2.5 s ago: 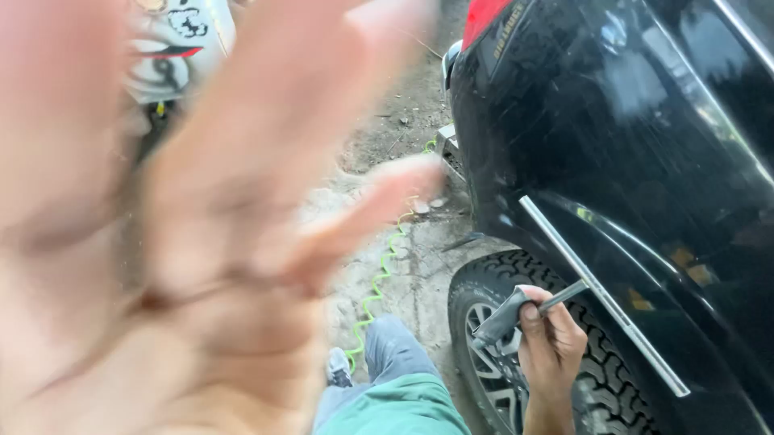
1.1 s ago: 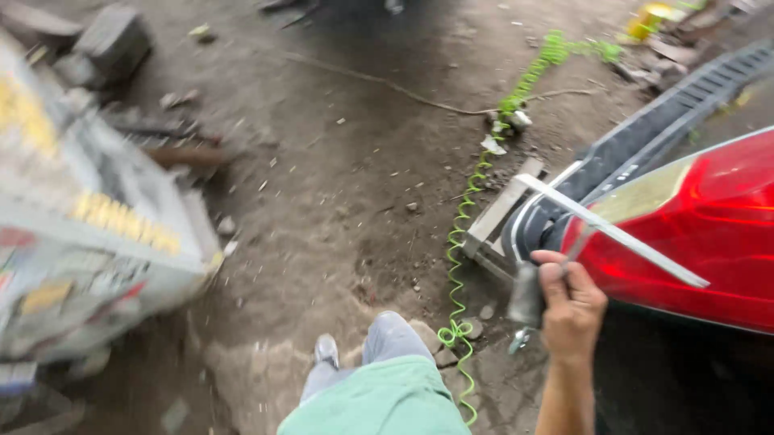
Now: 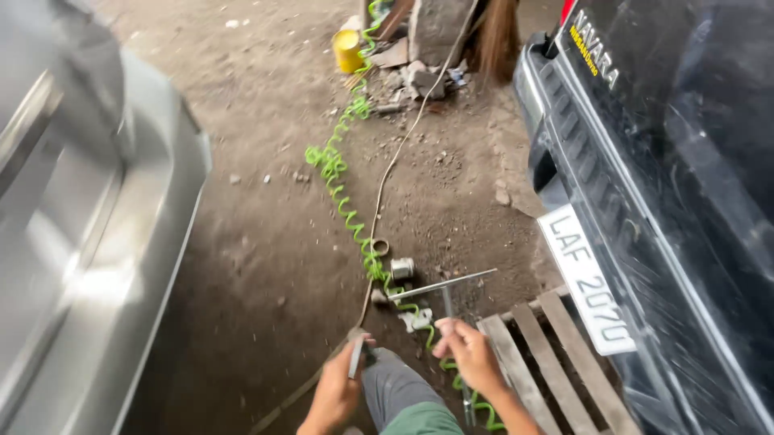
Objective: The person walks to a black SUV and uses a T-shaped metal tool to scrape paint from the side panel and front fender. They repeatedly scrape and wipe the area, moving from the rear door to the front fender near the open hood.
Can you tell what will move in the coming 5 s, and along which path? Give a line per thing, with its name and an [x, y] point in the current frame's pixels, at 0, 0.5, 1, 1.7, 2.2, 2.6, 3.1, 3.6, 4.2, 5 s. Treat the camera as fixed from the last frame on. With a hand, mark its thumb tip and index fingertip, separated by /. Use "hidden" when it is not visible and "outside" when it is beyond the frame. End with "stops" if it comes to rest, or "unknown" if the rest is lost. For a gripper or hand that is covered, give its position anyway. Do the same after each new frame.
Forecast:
T-shaped metal wrench: [449, 309] [429, 123] [463, 79] outside outside outside outside outside outside outside
grey sandpaper sheet: [356, 358] [345, 143] [340, 54] [512, 28] outside outside outside outside outside outside
right hand: [446, 332]/[436, 331] [423, 134]/[422, 135] [455, 85]/[452, 93] outside/[556, 3] outside outside outside outside outside outside

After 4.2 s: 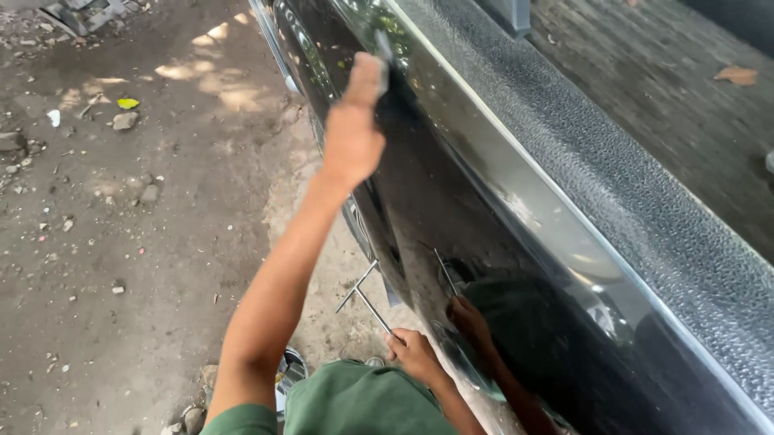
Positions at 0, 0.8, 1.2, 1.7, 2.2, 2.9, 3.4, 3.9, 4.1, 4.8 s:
T-shaped metal wrench: [374, 309] [371, 273] [373, 257] [372, 270] [377, 271] [375, 266] [312, 209] [260, 163] [248, 123] [193, 13]
grey sandpaper sheet: [380, 77] [358, 69] [358, 88] [363, 97] [341, 79] [365, 44] [370, 63] [203, 145] [201, 155] [169, 91]
left hand: [364, 123]/[372, 57] [378, 90]/[374, 34] [371, 107]/[370, 50] [396, 108]/[382, 52] [369, 93]/[353, 37] [346, 21]/[363, 13] [361, 61]/[349, 28] [193, 133]/[206, 137] [192, 141]/[205, 145] [160, 86]/[161, 92]
right hand: [386, 335]/[390, 349] [387, 309]/[381, 307] [382, 283]/[374, 281] [375, 290]/[369, 289] [389, 296]/[385, 294] [388, 296]/[383, 296] unknown

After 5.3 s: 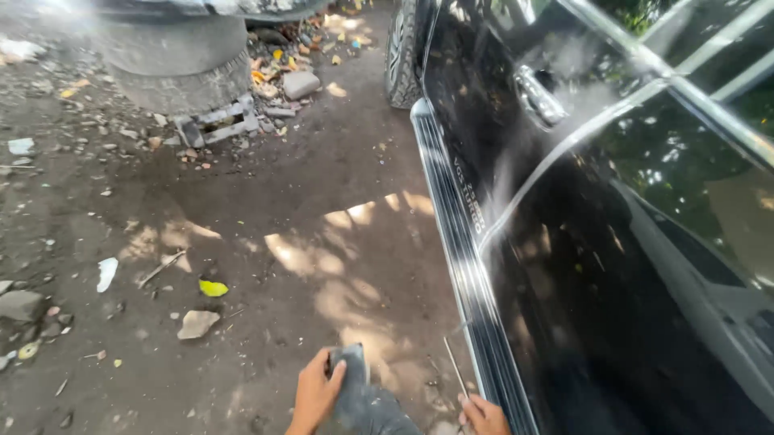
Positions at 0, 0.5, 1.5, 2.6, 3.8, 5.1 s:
T-shaped metal wrench: [455, 365] [433, 182] [415, 55] [409, 52] [422, 44] [420, 48]
grey sandpaper sheet: [348, 381] [341, 210] [389, 17] [402, 30] [412, 11] [404, 32]
left hand: [343, 360]/[339, 351] [337, 197]/[333, 200] [390, 18]/[393, 13] [413, 34]/[420, 36] [423, 14]/[429, 2] [416, 32]/[421, 20]
right hand: [464, 401]/[459, 406] [439, 203]/[436, 211] [412, 57]/[410, 67] [403, 49]/[399, 56] [416, 44]/[416, 50] [418, 52]/[418, 57]

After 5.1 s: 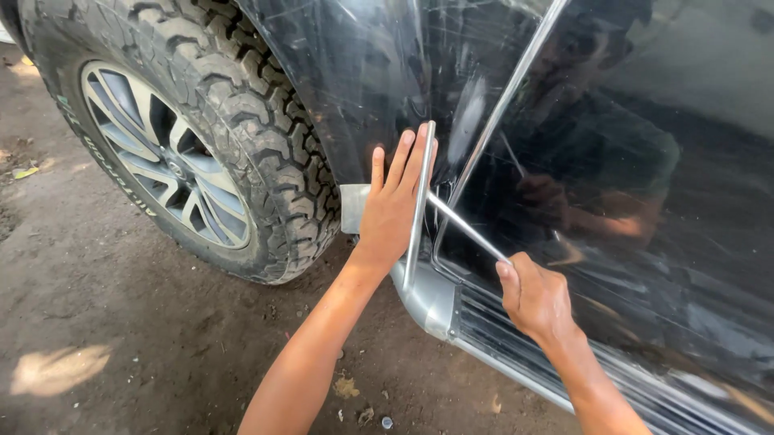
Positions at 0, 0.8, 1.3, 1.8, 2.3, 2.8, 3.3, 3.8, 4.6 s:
T-shaped metal wrench: [466, 227] [468, 221] [464, 238] [473, 220] [470, 220] [471, 210] [457, 253] [455, 258] [473, 209]
grey sandpaper sheet: [356, 209] [357, 215] [356, 217] [355, 221] [355, 223] [350, 223] [351, 228] stops
left hand: [416, 184]/[430, 137] [413, 188]/[430, 141] [406, 192]/[427, 141] [411, 192]/[426, 144] [409, 188]/[425, 147] [401, 190]/[424, 148] [401, 195]/[424, 150] [400, 196]/[423, 152] [394, 202]/[420, 155]
right hand: [505, 258]/[514, 269] [503, 257]/[517, 267] [506, 258]/[520, 270] [510, 264]/[527, 274] [507, 264]/[527, 275] [509, 265]/[527, 276] [505, 272]/[524, 280] [506, 262]/[526, 273] [516, 249]/[532, 262]

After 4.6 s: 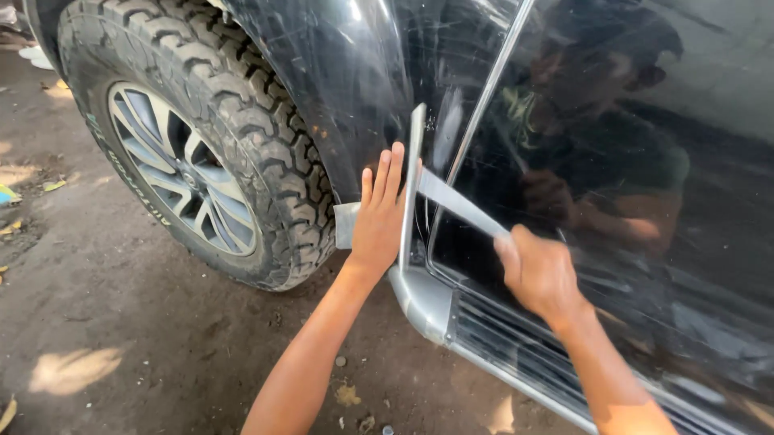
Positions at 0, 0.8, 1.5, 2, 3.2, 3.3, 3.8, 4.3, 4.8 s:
T-shaped metal wrench: [461, 207] [456, 203] [448, 226] [445, 221] [456, 218] [464, 226] [461, 215] [467, 203] [469, 204]
grey sandpaper sheet: [347, 226] [351, 226] [347, 232] [349, 235] [333, 226] stops
left hand: [389, 202]/[411, 158] [396, 199]/[415, 161] [390, 204]/[412, 163] [391, 206]/[413, 167] [389, 199]/[401, 160] [388, 198]/[400, 159] [388, 198]/[396, 160] stops
right hand: [500, 241]/[516, 254] [495, 251]/[514, 266] [492, 261]/[509, 274] [489, 257]/[510, 269] [465, 256]/[466, 270] [467, 262]/[467, 275] [472, 255]/[474, 272] [478, 247]/[482, 263] [497, 256]/[500, 254]

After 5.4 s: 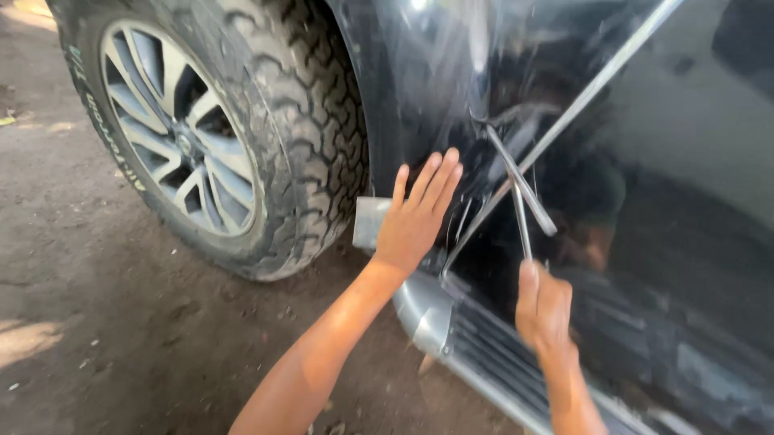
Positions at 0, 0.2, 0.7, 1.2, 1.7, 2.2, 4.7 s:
T-shaped metal wrench: [521, 219] [511, 218] [583, 232] [557, 259] [552, 248] [521, 239] hidden
grey sandpaper sheet: [369, 222] [369, 223] [401, 207] [414, 230] [434, 193] [405, 235] [556, 186]
left hand: [434, 203]/[453, 166] [432, 202]/[454, 164] [460, 179]/[483, 133] [469, 204]/[489, 169] [496, 165]/[520, 125] [466, 211]/[484, 175] [574, 142]/[554, 102]
right hand: [528, 265]/[525, 281] [528, 266]/[525, 281] [574, 289]/[562, 316] [561, 303]/[553, 330] [558, 292]/[548, 318] [543, 277]/[541, 293] unknown

